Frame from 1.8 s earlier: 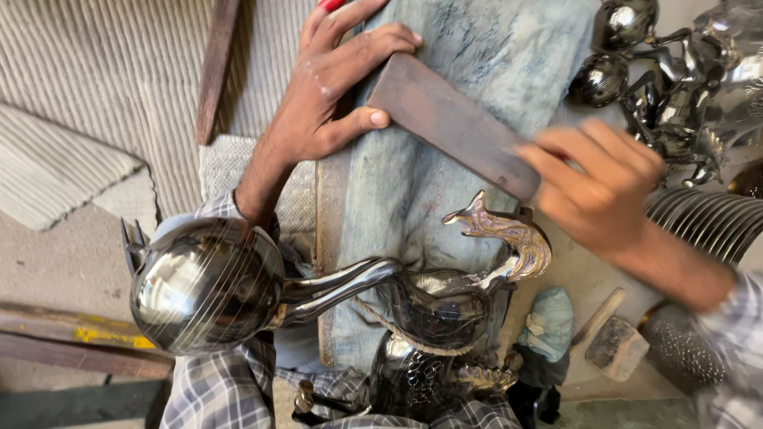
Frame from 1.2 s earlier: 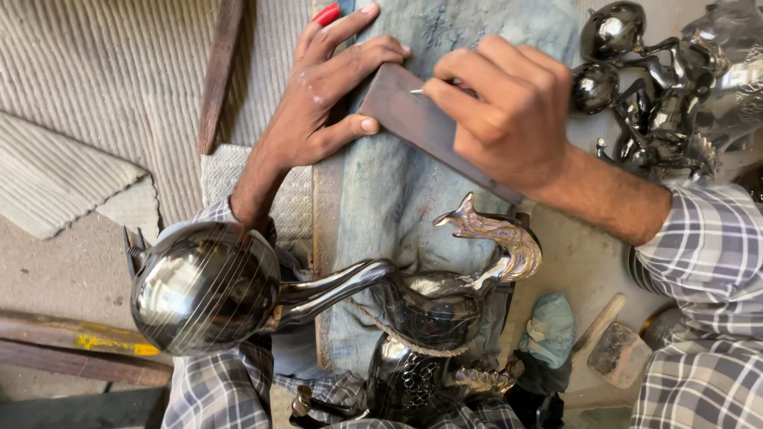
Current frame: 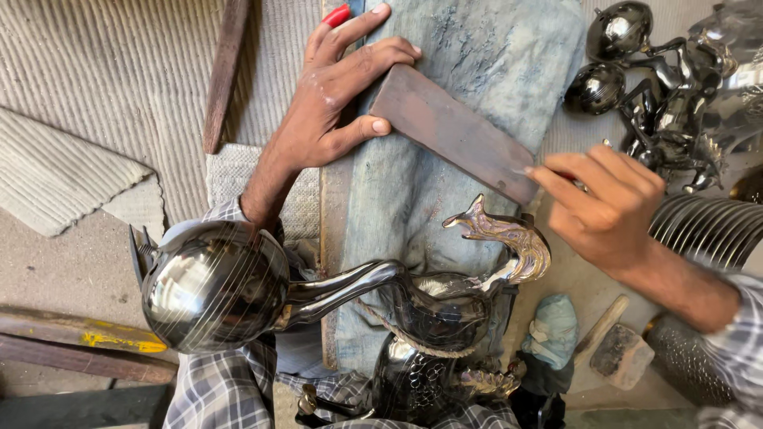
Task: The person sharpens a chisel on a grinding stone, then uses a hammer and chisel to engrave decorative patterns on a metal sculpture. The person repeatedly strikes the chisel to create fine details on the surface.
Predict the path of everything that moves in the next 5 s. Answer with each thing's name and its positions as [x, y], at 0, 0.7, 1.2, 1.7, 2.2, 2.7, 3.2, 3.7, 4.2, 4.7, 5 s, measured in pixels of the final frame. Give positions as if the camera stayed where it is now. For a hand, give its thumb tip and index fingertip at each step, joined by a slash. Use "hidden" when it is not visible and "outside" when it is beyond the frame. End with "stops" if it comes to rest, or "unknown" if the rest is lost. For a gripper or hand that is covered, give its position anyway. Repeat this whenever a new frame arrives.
red-banded chisel: [554, 178] [465, 105] [488, 120] [511, 137] [542, 161] [552, 178] [546, 185] [548, 186] [573, 181] [576, 179] [562, 179]
left hand: [403, 132]/[418, 45] [404, 136]/[418, 48] [401, 137]/[419, 51] [401, 133]/[417, 48] [410, 136]/[428, 44] [392, 137]/[409, 56] [383, 136]/[401, 63] [382, 136]/[403, 60] [384, 134]/[403, 57] [385, 127]/[401, 56] [384, 126]/[399, 54]
right hand: [556, 173]/[524, 161] [494, 118]/[473, 114] [518, 139]/[492, 126] [535, 143]/[506, 136] [546, 148]/[517, 148] [560, 185]/[542, 175] [548, 181]/[539, 177] [547, 182]/[540, 175] [573, 189]/[542, 180] [572, 178]/[545, 177] [562, 172]/[543, 177]

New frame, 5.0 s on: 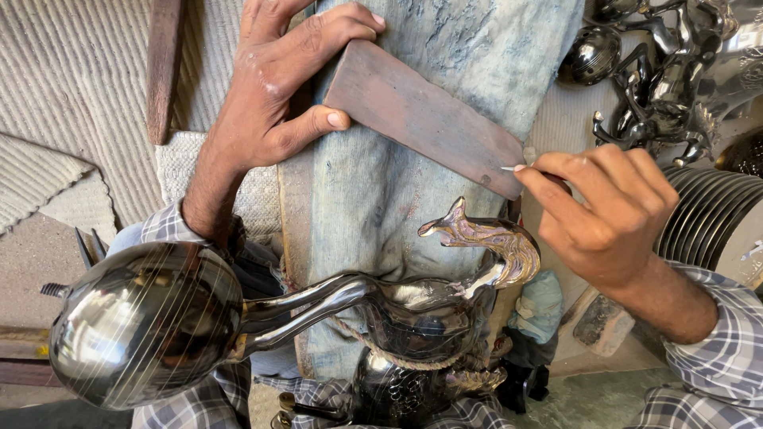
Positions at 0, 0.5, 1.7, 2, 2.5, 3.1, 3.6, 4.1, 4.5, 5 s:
red-banded chisel: [548, 175] [537, 178] [430, 79] [509, 146] [480, 118] [414, 76] [426, 87] [459, 109] [421, 77] [449, 97]
left hand: [345, 127]/[360, 39] [347, 126]/[357, 36] [351, 127]/[365, 23] [350, 127]/[366, 31] [353, 131]/[373, 26] [348, 128]/[364, 30] stops
right hand: [549, 167]/[528, 174] [552, 171]/[534, 171] [477, 106]/[456, 98] [524, 140]/[489, 128] [503, 136]/[472, 113] [461, 97]/[440, 87] [463, 105]/[441, 90] [479, 121]/[456, 110] [469, 102]/[448, 87] [482, 120]/[458, 106]

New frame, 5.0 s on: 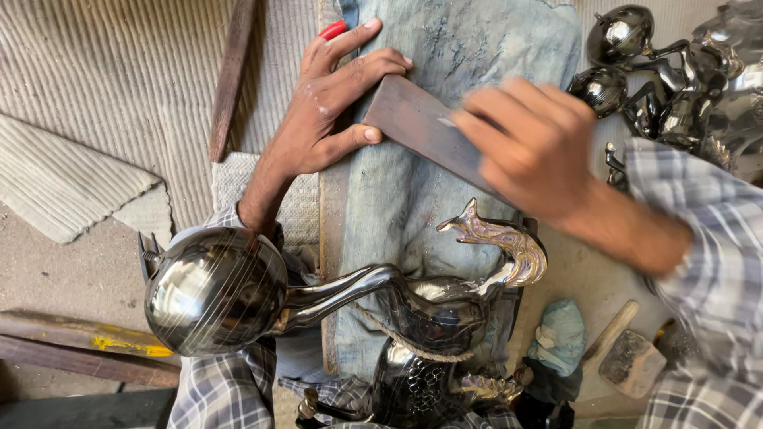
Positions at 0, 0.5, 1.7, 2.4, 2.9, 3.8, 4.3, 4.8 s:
rectangular sharpening stone: [444, 138] [445, 139] [436, 134] [448, 142] [445, 142] [87, 59] outside [49, 301]
red-banded chisel: [471, 120] [492, 135] [440, 100] [521, 165] [531, 176] [572, 259] [537, 261] [518, 287]
left hand: [385, 144]/[400, 65] [387, 147]/[403, 65] [388, 144]/[402, 62] [388, 143]/[402, 65] [387, 144]/[403, 64] outside outside [58, 311]/[69, 321]
right hand: [500, 140]/[478, 128] [514, 148]/[486, 137] [485, 125]/[461, 114] [534, 165]/[509, 154] [537, 177]/[513, 165] [574, 263]/[572, 249] [535, 258]/[530, 243] [511, 290]/[511, 268]

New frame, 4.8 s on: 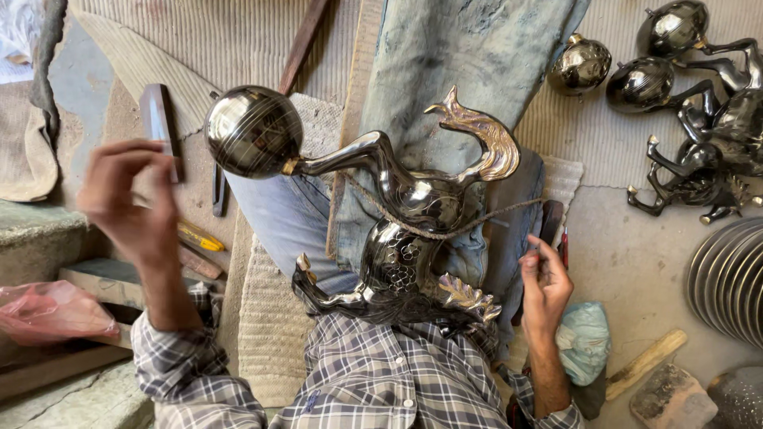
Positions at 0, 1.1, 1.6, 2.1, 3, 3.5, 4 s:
red-banded chisel: [536, 256] hidden [506, 301] [521, 251] [518, 257] [517, 258] [529, 267]
metal horse sculpture on a ball: [408, 224] [408, 224] [413, 219] [433, 155] [427, 163] [432, 160] [434, 160]
left hand: [166, 126]/[170, 140] outside/[520, 354] [356, 134]/[367, 103] unknown
right hand: [527, 256]/[532, 238] [485, 289]/[490, 273] [482, 292]/[484, 283] [496, 240]/[498, 230] [496, 244]/[499, 233] [496, 244]/[499, 231] [510, 250]/[516, 232]

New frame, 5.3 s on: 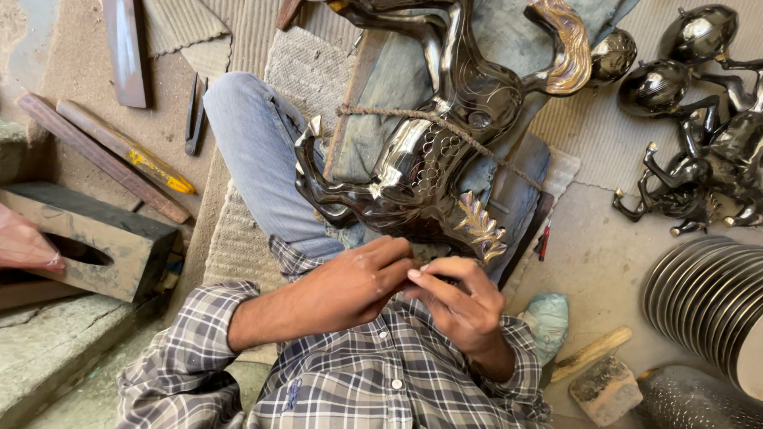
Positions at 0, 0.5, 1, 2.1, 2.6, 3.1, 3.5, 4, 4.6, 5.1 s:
red-banded chisel: [435, 278] [439, 275] [446, 272] [448, 268] [450, 266] [445, 265] [455, 271] [504, 308] [410, 131] [416, 132]
left hand: [402, 287]/[420, 262] outside outside [63, 160]/[90, 134] unknown
right hand: [406, 305]/[420, 276] [452, 284]/[474, 260] [458, 278]/[480, 257] [461, 271]/[479, 251] [462, 270]/[483, 251] [456, 266]/[473, 250] [464, 275]/[484, 255] [506, 309]/[555, 298] [519, 232]/[543, 212] [516, 239]/[542, 222]

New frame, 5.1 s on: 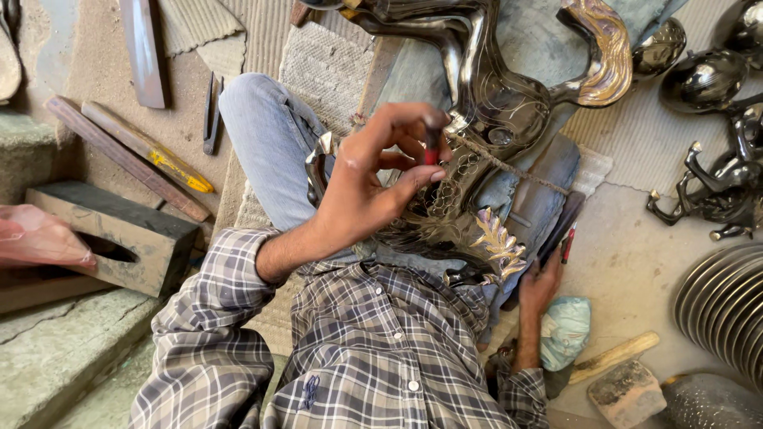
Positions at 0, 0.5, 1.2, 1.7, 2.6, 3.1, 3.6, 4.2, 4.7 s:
red-banded chisel: [432, 145] [432, 154] [446, 166] [451, 165] [488, 192] [500, 226] [497, 221] [479, 177] [446, 155]
dark wooden striking stick: [553, 241] [666, 209] [678, 181] [586, 141] [586, 207] [625, 279] [575, 262] [695, 185] [602, 128]
left hand: [444, 164]/[439, 115] [449, 179]/[438, 126] [450, 186]/[453, 142] [452, 182]/[453, 142] [479, 201]/[534, 165] [478, 226]/[548, 238] [467, 228]/[545, 227] [472, 195]/[503, 153] [456, 171]/[456, 126]
right hand: [538, 242]/[568, 225] [587, 281]/[619, 223] [590, 233]/[661, 184] [620, 221]/[632, 182] [590, 253]/[630, 215] [557, 277]/[653, 289] [554, 278]/[592, 282] [623, 234]/[702, 185] [635, 200]/[660, 139]

